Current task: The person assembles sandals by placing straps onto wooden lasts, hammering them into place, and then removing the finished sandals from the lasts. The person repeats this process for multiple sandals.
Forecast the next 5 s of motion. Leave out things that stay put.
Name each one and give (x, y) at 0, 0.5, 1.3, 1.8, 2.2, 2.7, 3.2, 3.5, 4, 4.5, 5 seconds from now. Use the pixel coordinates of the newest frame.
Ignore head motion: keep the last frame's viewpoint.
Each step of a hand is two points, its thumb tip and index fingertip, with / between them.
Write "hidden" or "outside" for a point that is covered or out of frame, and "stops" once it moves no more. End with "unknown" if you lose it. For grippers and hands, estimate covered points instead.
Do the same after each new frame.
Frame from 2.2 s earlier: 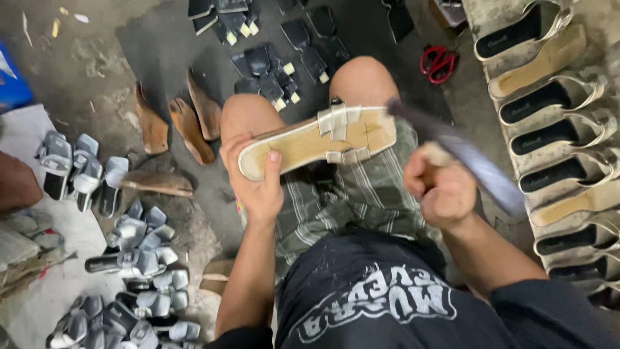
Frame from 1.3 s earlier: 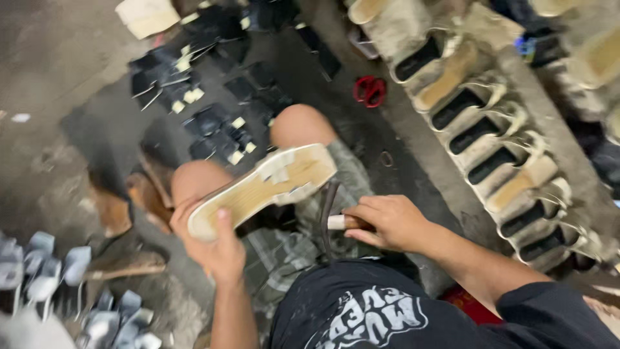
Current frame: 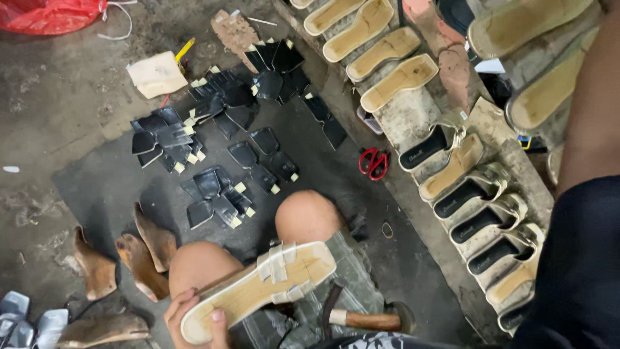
cream buckle sandal: (259, 291) (267, 246) (276, 234) (276, 233) (275, 236) (270, 238) (258, 245) (274, 257) (254, 247) (154, 245) (250, 214)
wooden-handled hammer: (347, 318) (347, 318) (347, 318) (322, 302) (310, 293) (381, 314) (336, 307) (349, 316) stops
wooden shoe last: hidden hidden (228, 241) (229, 237) (230, 239) hidden hidden hidden (273, 290) (267, 315) (301, 343)
pink shank strip: hidden (350, 183) (253, 269) (253, 266) (252, 268) (256, 266) (246, 273) (230, 284) hidden hidden hidden
left hand: (216, 307)/(191, 299) (205, 293)/(191, 272) (217, 279)/(193, 274) (218, 278)/(193, 273) (217, 280)/(194, 274) (216, 279)/(196, 272) (199, 285)/(183, 275) (202, 293)/(218, 272) (161, 321)/(223, 253) (29, 343)/(83, 268) (136, 247)/(224, 209)

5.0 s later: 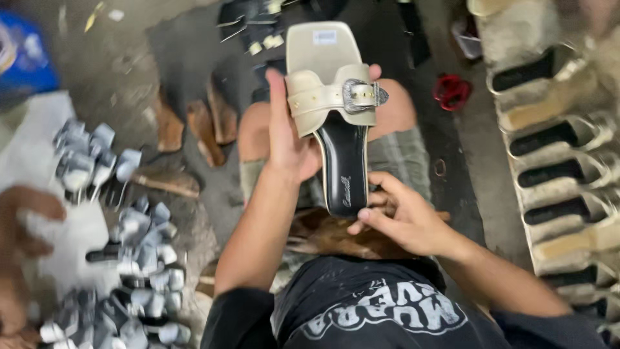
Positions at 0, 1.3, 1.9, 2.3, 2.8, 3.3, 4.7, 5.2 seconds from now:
cream buckle sandal: (334, 116) (521, 51) stops
wooden-handled hammer: (438, 217) (425, 196) (423, 206) (422, 214) stops
wooden shoe last: (354, 238) (354, 238) (354, 238) (354, 238) (354, 238) (339, 231) (361, 237) (368, 233)
cream sandal sole with black insole: (496, 4) (517, 14) (413, 135) (273, 167) (274, 156) (270, 141) (348, 220) (373, 208)
left hand: (263, 78)/(347, 68) (402, 189)/(389, 198) (339, 136)/(362, 119) (245, 158)/(267, 146) (249, 162)/(269, 143) (221, 154)/(263, 124) (324, 201)/(384, 207) (371, 186)/(369, 156)
right hand: (365, 213)/(356, 177) (476, 38)/(487, 34) (434, 212)/(435, 203) (474, 74)/(466, 75) (497, 59)/(493, 55) (393, 259)/(364, 214) (387, 167)/(379, 156) (404, 168)/(397, 152)

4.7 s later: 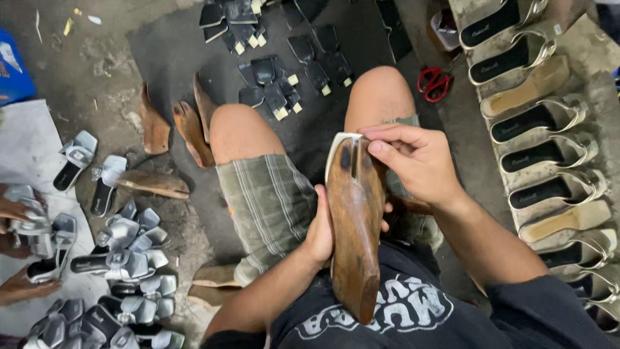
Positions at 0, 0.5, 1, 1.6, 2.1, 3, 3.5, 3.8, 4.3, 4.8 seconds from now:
wooden shoe last: (355, 223) (363, 217) (344, 204) (324, 180) (319, 193) (379, 232) (374, 236) stops
cream sandal sole with black insole: (339, 194) (352, 183) (343, 126) (315, 124) (317, 137) (381, 147) (370, 152) (368, 150) (364, 152) (359, 152)
cream buckle strap with black lining: (393, 29) (393, 29) (393, 29) (397, 39) (423, 44) (436, 244) (383, 220) (372, 214) (365, 215) (359, 215)
left hand: (315, 186)/(376, 189) (361, 166)/(358, 138) (339, 147)/(329, 122) (320, 133)/(312, 125) (314, 149)/(306, 133) (375, 179)/(367, 140) (359, 210)/(357, 146) (352, 210)/(354, 143) (345, 215)/(347, 145) (341, 214)/(343, 145)
right hand: (375, 146)/(367, 135) (393, 145)/(385, 130) (452, 234)/(448, 232) (394, 73)/(410, 62) (410, 87)/(419, 77) (430, 224)/(427, 193) (418, 202)/(416, 176) (416, 187)/(412, 188) stops

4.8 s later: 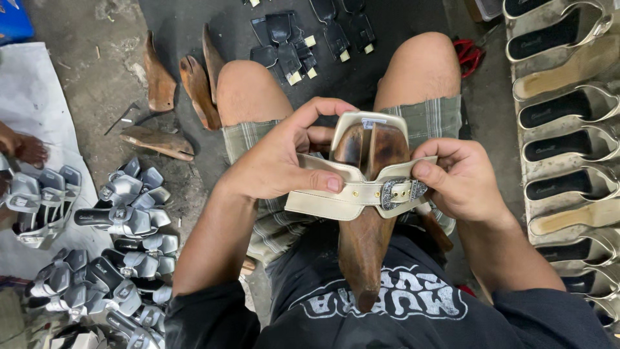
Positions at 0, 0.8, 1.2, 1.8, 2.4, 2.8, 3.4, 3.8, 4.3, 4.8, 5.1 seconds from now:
wooden shoe last: (368, 211) (382, 227) (372, 224) (354, 226) (348, 226) (338, 223) (316, 223) (332, 247) (403, 218) (393, 214) (395, 249)
cream sandal sole with black insole: (370, 120) (402, 129) (385, 127) (357, 137) (344, 139) (327, 135) (292, 140) (320, 185) (372, 208) (365, 207) (392, 200)
cream buckle strap with black lining: (362, 191) (306, 212) (304, 209) (339, 212) (345, 218) (328, 203) (318, 179) (364, 228) (395, 174) (349, 167) (367, 192)
left hand: (342, 187)/(353, 110) (337, 161)/(347, 159) (334, 159)/(327, 150) (325, 185)/(340, 161) (357, 204)/(363, 156) (338, 188)/(347, 155) (289, 177)/(303, 149) (314, 222)/(342, 179) (363, 163)/(357, 149) (375, 192)/(363, 192) (396, 228)/(422, 200)
right hand: (420, 167)/(415, 165) (452, 172)/(434, 162) (435, 176)/(427, 172) (406, 183)/(408, 181) (398, 167)/(389, 165) (376, 182)/(358, 179) (356, 189)/(352, 196) (351, 238)/(316, 224) (387, 105)/(403, 123) (398, 103)/(419, 129) (450, 108)/(405, 128)

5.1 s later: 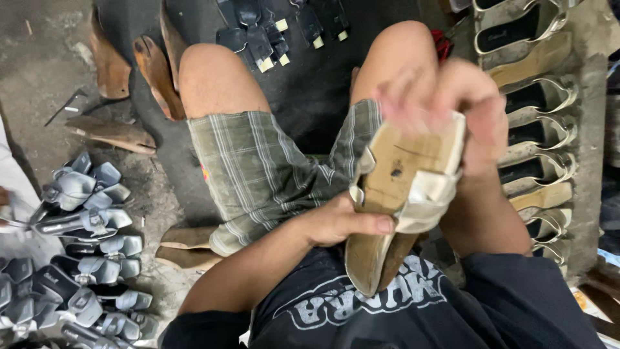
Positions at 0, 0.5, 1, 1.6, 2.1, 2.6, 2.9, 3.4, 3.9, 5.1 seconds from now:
wooden-handled hammer: (413, 233) (413, 233) (413, 233) (413, 233) (399, 204) (471, 204) (390, 153) (467, 171) (452, 142) (412, 137)
wooden shoe last: (401, 250) (336, 126) (337, 137) (337, 150) (311, 115) hidden hidden hidden (316, 77) hidden
cream sandal sole with black insole: (395, 199) (362, 154) (361, 158) (390, 133) (318, 92) (327, 99) (327, 102) (327, 106) (333, 102) (332, 102)
cream buckle strap with black lining: (424, 202) (334, 162) (335, 160) (368, 130) (350, 77) (358, 82) (356, 85) (355, 86) (362, 81) (364, 81)
left hand: (393, 226)/(411, 196) (374, 186)/(366, 153) (350, 192)/(337, 123) (338, 161)/(319, 102) (268, 90)/(233, 66) (284, 91)/(253, 71) (281, 96)/(253, 76) (280, 106)/(251, 84) (284, 107)/(257, 86) (287, 100)/(260, 80)
right hand: (485, 104)/(425, 124) (390, 151)/(376, 119) (380, 153)/(376, 119) (417, 122)/(405, 101) (394, 218)/(410, 194) (459, 211)/(444, 186) (381, 162)/(376, 164) (429, 160)/(418, 145) (415, 154)/(410, 148) (394, 142)/(386, 148)

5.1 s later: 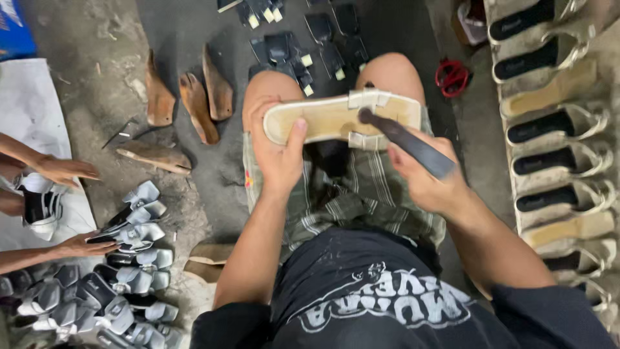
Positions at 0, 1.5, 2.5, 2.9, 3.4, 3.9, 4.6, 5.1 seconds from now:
wooden-handled hammer: (409, 145) (421, 204) (421, 204) (421, 204) (421, 204) (426, 210) (479, 210) (423, 151)
wooden shoe last: hidden hidden hidden hidden (316, 103) (330, 102) stops
cream sandal sole with black insole: (341, 120) (335, 143) (350, 127) (346, 119) (345, 122) (354, 125) (355, 124) (353, 118)
cream buckle strap with black lining: (368, 100) (355, 123) (378, 111) (383, 102) (381, 102) (382, 104) (381, 103) (382, 98)
pink shank strip: hidden hidden hidden (363, 140) (354, 127) (356, 128) (355, 128) (351, 124)
left hand: (300, 120)/(278, 104) (294, 142)/(274, 124) (306, 128)/(281, 105) (290, 123)/(286, 105) (315, 123)/(288, 110) (317, 120)/(289, 106) (313, 123)/(290, 109) (309, 122)/(288, 109)

